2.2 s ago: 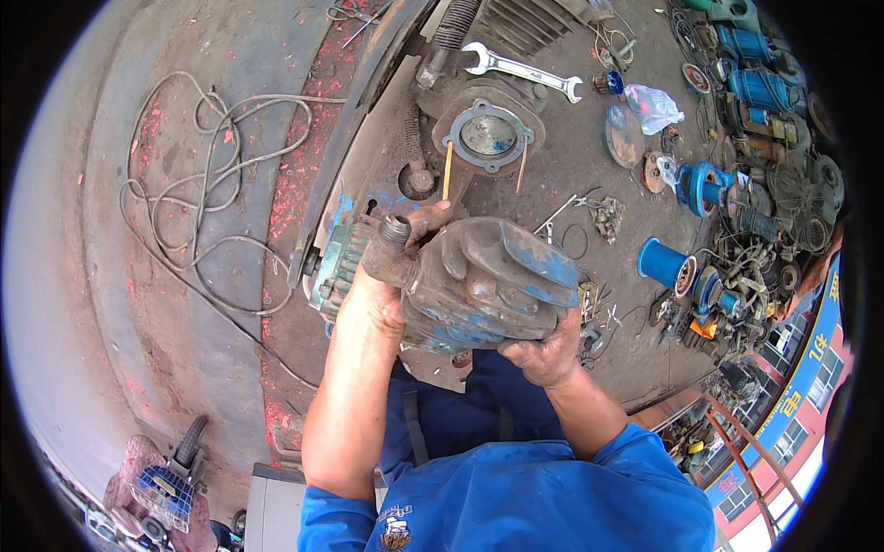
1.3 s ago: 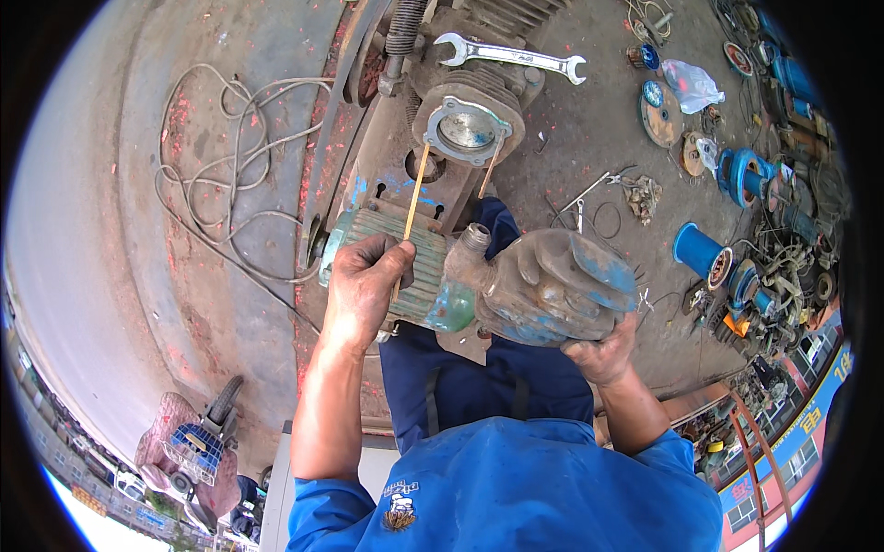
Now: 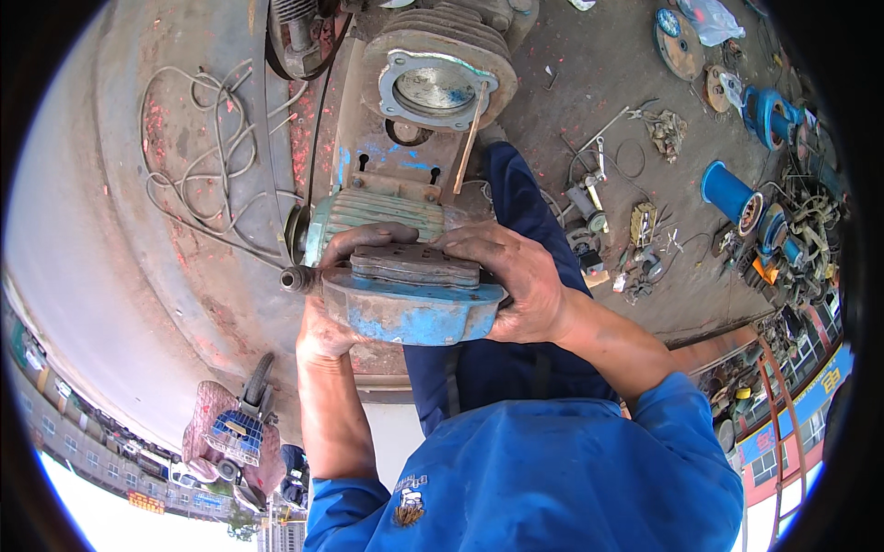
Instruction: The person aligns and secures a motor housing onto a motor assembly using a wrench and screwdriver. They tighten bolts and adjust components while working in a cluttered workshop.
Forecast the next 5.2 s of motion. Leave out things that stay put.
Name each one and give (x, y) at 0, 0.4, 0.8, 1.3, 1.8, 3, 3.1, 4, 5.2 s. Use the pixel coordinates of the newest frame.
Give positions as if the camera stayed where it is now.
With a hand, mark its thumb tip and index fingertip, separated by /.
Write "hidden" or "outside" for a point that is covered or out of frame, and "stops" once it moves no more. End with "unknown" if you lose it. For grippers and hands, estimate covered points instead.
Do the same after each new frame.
blue-gray finned cylinder head: (407, 297) (400, 263) (382, 258) (374, 250) (378, 252) (414, 163) stops
left hand: (397, 332)/(380, 231) (365, 292)/(372, 201) (325, 230)/(366, 195) (327, 223)/(358, 186) (306, 214)/(368, 187) (383, 202)/(376, 139) (382, 199)/(376, 142) (402, 179)/(373, 135) (392, 188)/(365, 140)
right hand: (448, 318)/(452, 244) (446, 306)/(445, 207) (439, 305)/(432, 200) (435, 306)/(426, 193) (437, 307)/(431, 197) (441, 226)/(471, 133) (440, 222)/(473, 131) (445, 216)/(477, 140) (441, 195)/(499, 124)

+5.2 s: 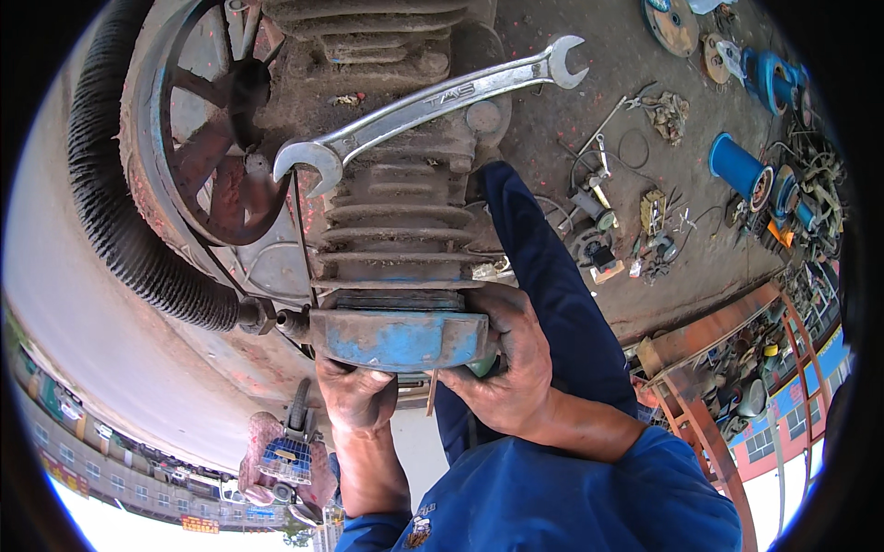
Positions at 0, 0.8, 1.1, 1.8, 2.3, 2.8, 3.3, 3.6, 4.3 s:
blue-gray finned cylinder head: (398, 335) (405, 339) (403, 341) (376, 352) (355, 361) (353, 360) (349, 363) (363, 364) (402, 341)
left hand: (382, 375)/(347, 302) (388, 375)/(352, 291) (382, 376)/(350, 291) (347, 388)/(340, 314) (317, 353)/(318, 330) (315, 363)/(317, 317) (303, 333)/(315, 331) (332, 354)/(341, 337) (387, 375)/(349, 304)
right hand: (427, 365)/(473, 294) (446, 354)/(475, 289) (437, 358)/(462, 293) (423, 360)/(461, 293) (420, 368)/(463, 293) (419, 367)/(466, 291) (419, 365)/(461, 294) (426, 368)/(455, 300) (426, 358)/(451, 294)

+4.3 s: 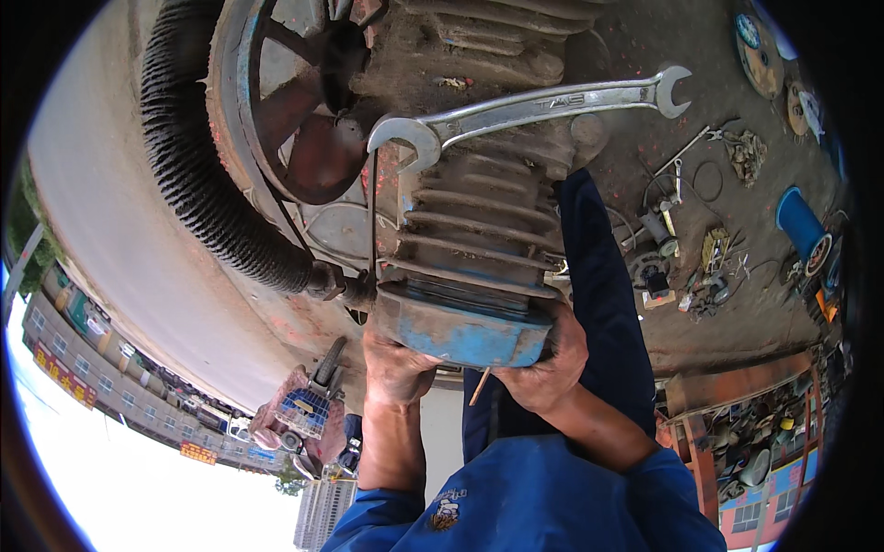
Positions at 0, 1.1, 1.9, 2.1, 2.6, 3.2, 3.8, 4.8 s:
blue-gray finned cylinder head: (460, 328) (469, 325) (474, 324) (474, 322) (478, 324) (482, 304) (490, 266) (482, 297)
left hand: (440, 358)/(415, 280) (451, 359)/(408, 264) (447, 362)/(408, 267) (449, 363)/(415, 266) (452, 365)/(413, 267) (457, 358)/(415, 255) (440, 308)/(429, 252) (434, 299)/(426, 234)
right hand: (479, 349)/(518, 292) (475, 355)/(528, 286) (475, 350)/(526, 295) (472, 353)/(528, 294) (475, 356)/(532, 297) (479, 338)/(532, 286) (510, 323)/(539, 276) (509, 351)/(524, 289)

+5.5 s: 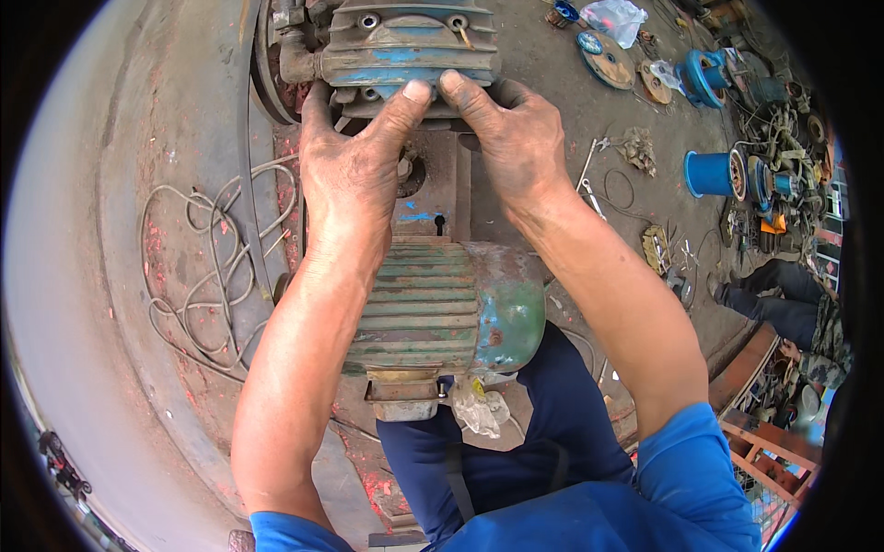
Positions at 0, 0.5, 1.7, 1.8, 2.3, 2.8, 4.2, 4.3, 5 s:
blue-gray finned cylinder head: (407, 55) (381, 62) (246, 73) (244, 111) (353, 70) (401, 62) (409, 57) stops
long steel bolt: hidden hidden hidden hidden (568, 229) (612, 339) (444, 110) (445, 108) (445, 103)
left hand: (423, 89)/(353, 70) (355, 76)/(335, 79) (277, 64)/(235, 87) (267, 88)/(231, 95) (340, 65)/(329, 59) (395, 55)/(376, 60) (414, 63)/(392, 53) (413, 62)/(393, 53) (416, 64)/(371, 62)
right hand: (439, 82)/(452, 95) (403, 110)/(440, 115) (480, 255)/(491, 251) (474, 255)/(484, 248) (578, 247)/(582, 229) (529, 359)/(567, 349) (440, 129)/(464, 136) (442, 126)/(464, 133) (442, 121)/(474, 127)

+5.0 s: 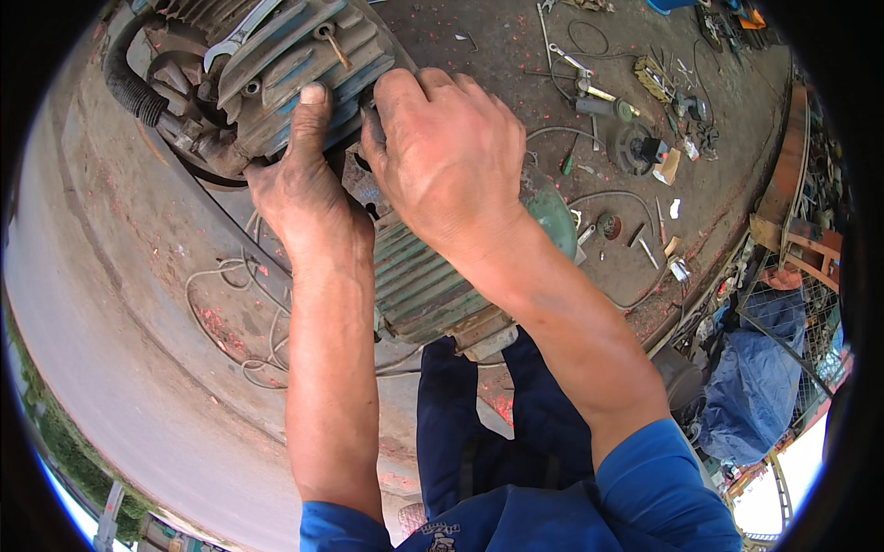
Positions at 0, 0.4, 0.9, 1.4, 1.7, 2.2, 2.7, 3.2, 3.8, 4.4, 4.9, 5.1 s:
blue-gray finned cylinder head: (307, 80) (307, 81) (305, 75) (306, 72) (302, 75) (296, 76) (295, 90) (289, 83) (289, 93) (304, 86) (281, 153) (310, 165)
left hand: (320, 93)/(284, 105) (326, 100)/(275, 110) (322, 98)/(297, 93) (328, 96)/(305, 91) (318, 96)/(297, 93) (305, 94)/(325, 93) (288, 95)/(336, 96) (278, 97)/(324, 102) (287, 110)/(343, 106) (308, 111)/(300, 113) (275, 154)/(287, 160) (279, 136)/(284, 142)
right hand: (378, 120)/(407, 111) (396, 126)/(407, 114) (378, 121)/(404, 114) (381, 120)/(409, 117) (376, 119)/(406, 111) (386, 116)/(399, 103) (367, 125)/(378, 110) (357, 116)/(372, 112) (375, 119)/(383, 111) (524, 122)/(539, 116) (522, 128)/(527, 128) (488, 91)/(494, 93)

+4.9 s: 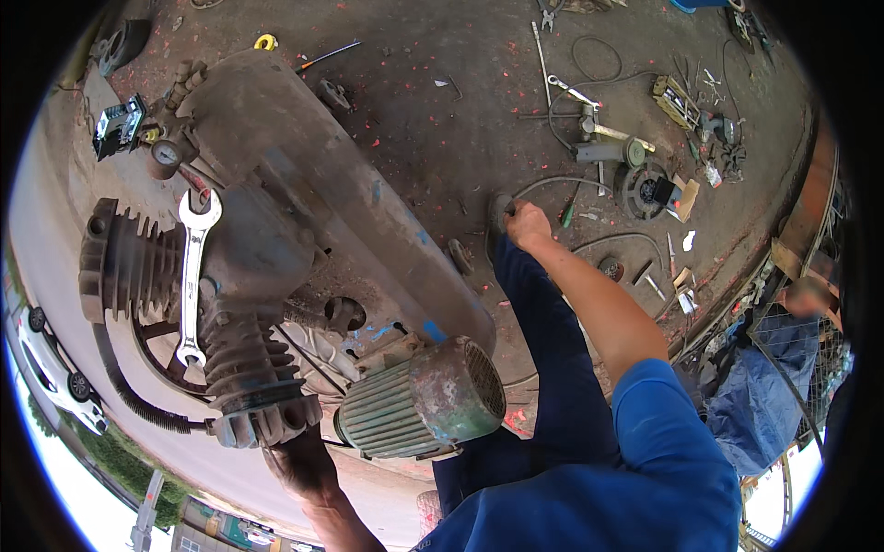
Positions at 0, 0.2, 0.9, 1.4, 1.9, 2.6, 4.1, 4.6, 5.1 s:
blue-gray finned cylinder head: (267, 418) (287, 445) (289, 468) (278, 424) (277, 389) (262, 371) (263, 381) (278, 368) (291, 372)
pair of long steel bolts: hidden hidden hidden (302, 59) (163, 302) (339, 426) (334, 444) (331, 414) (352, 418)
left hand: (265, 431)/(271, 414) (260, 405)/(264, 382) (280, 433)/(278, 406) (281, 449)/(270, 404) (287, 419)/(276, 383) (277, 407)/(308, 386) (276, 390)/(332, 406) (288, 399)/(310, 375) (309, 410)/(298, 363)
right hand: (506, 212)/(514, 205) (476, 149)/(484, 146) (448, 119)/(454, 113) (304, 130)/(307, 72) (205, 326)/(182, 325) (360, 442)/(362, 434) (339, 449)/(339, 440) (342, 429)/(353, 424) (346, 416)/(348, 411)

